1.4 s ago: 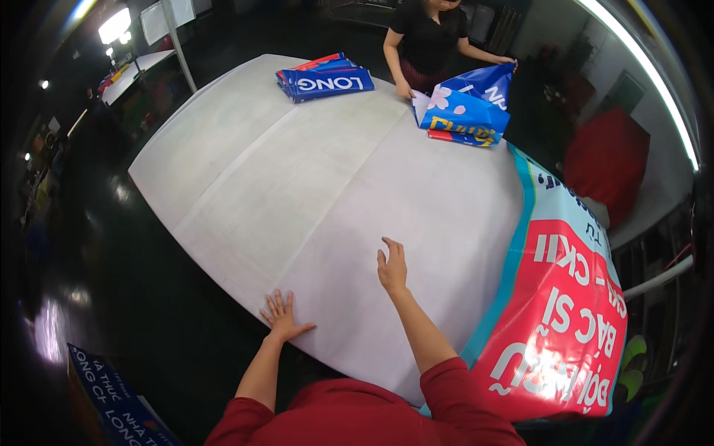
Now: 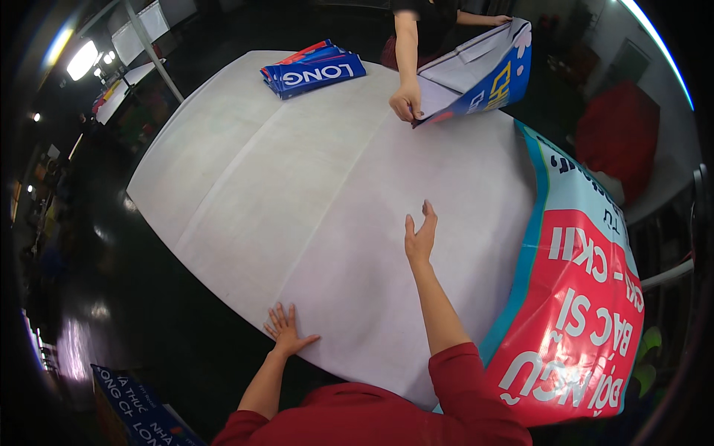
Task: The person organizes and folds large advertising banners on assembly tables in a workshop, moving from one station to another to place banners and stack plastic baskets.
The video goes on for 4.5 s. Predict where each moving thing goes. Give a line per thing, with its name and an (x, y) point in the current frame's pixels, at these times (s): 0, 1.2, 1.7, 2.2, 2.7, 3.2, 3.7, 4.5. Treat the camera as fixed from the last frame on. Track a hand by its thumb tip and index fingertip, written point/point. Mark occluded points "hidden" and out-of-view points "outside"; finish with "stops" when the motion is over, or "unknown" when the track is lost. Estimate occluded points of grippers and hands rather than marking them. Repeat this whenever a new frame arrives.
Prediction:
red and blue 20% discount banner: (477, 78) (416, 187) (239, 441) (159, 360) (145, 396) outside (426, 317) (430, 308)
right hand: (410, 219)/(424, 204) (418, 251)/(406, 251) outside (347, 365)/(363, 362) (363, 384)/(353, 371) outside (506, 431)/(508, 422) (532, 419)/(534, 412)

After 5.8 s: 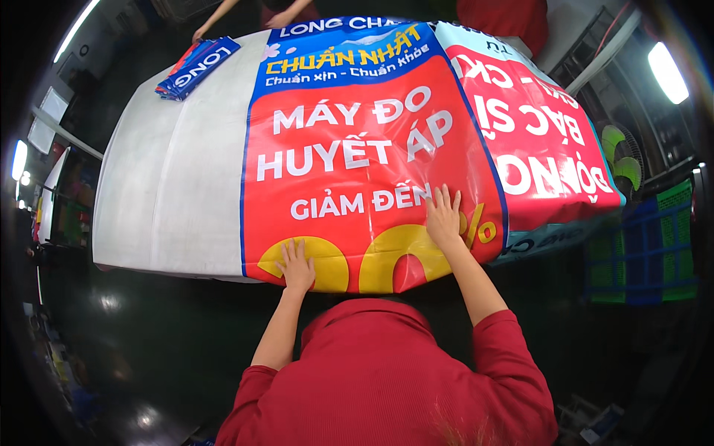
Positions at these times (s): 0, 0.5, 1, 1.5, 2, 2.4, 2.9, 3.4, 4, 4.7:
left hand: (310, 259)/(301, 241) (356, 271)/(362, 253) (263, 311)/(250, 303) (246, 366)/(247, 363) (199, 323)/(200, 319) (162, 256)/(155, 246) (165, 244)/(157, 237) stops
right hand: (432, 212)/(431, 196) (411, 277)/(409, 272) (348, 270)/(343, 264) (283, 254)/(293, 233) (281, 261)/(300, 231) (277, 271)/(298, 236) (282, 272)/(305, 239) (289, 265)/(307, 244) (274, 257)/(300, 240) (277, 259)/(301, 243)

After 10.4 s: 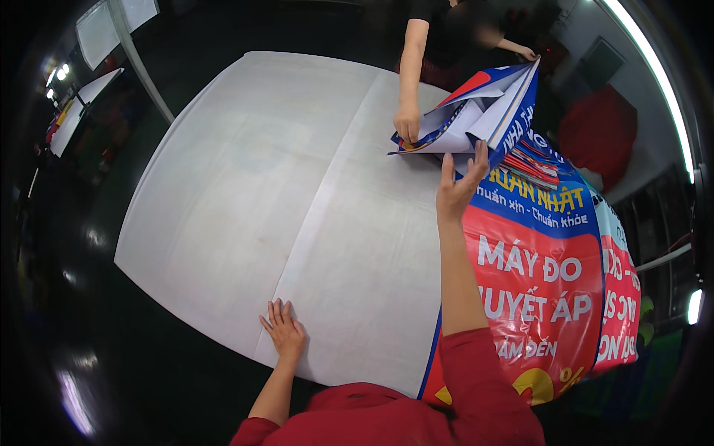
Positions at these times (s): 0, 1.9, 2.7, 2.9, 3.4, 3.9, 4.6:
red, yellow and blue robot mascot banner: (474, 117) outside (330, 438) (308, 437) (331, 378) (333, 285) (343, 263)
left hand: (294, 321)/(287, 303) (302, 424)/(322, 422) outside outside outside/(222, 440) (207, 392)/(208, 390) (196, 321)/(186, 314)

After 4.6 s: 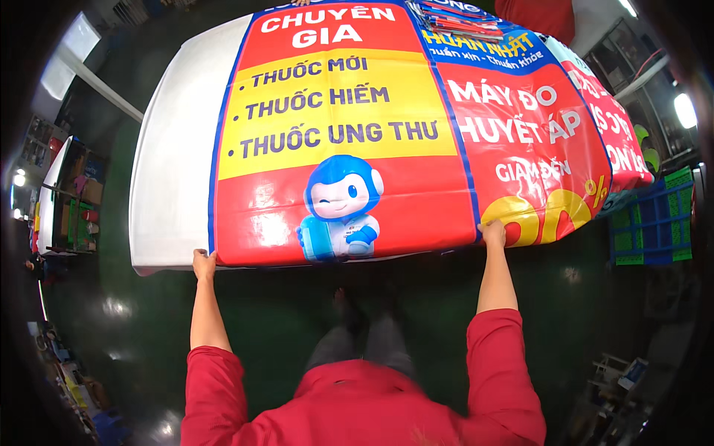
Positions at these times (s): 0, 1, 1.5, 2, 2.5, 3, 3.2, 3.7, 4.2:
red, yellow and blue robot mascot banner: (335, 123) (337, 138) (340, 139) (342, 142) (339, 147) (338, 140) stops
left hand: (214, 252)/(203, 251) (202, 267)/(199, 268) (219, 232)/(207, 219) (246, 236)/(249, 204) (229, 237)/(236, 205) (235, 234)/(237, 202) (236, 236)/(238, 204) (313, 237)/(314, 231) (236, 211)/(226, 202)
right hand: (479, 226)/(489, 224) (488, 248)/(490, 250) (468, 235)/(483, 224) (433, 233)/(453, 206) (457, 268)/(460, 262) (480, 270)/(489, 260) (447, 300)/(448, 297) (354, 264)/(352, 257) (486, 225)/(491, 223)

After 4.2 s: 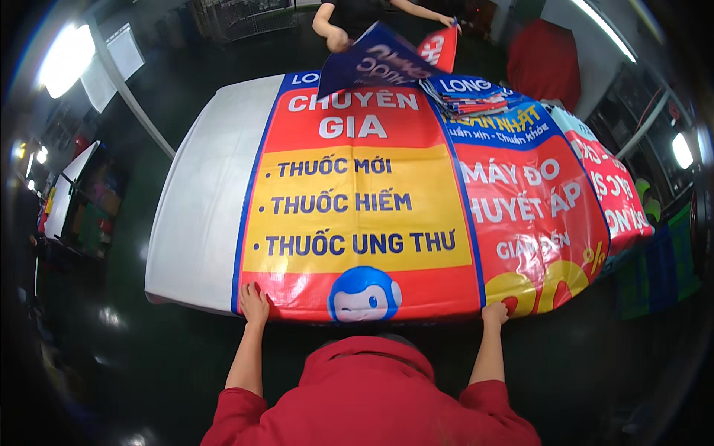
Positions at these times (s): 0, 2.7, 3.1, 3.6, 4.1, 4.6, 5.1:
folded blue and red banner with white backing: (385, 61) (385, 61) (385, 61) (385, 61) (385, 61) (386, 46) (342, 110)
right hand: (487, 306)/(491, 303) (460, 272)/(469, 264) (459, 272)/(470, 262) (379, 261)/(374, 247) (374, 216)/(380, 197) (367, 76)/(374, 43) (388, 186)/(390, 184)

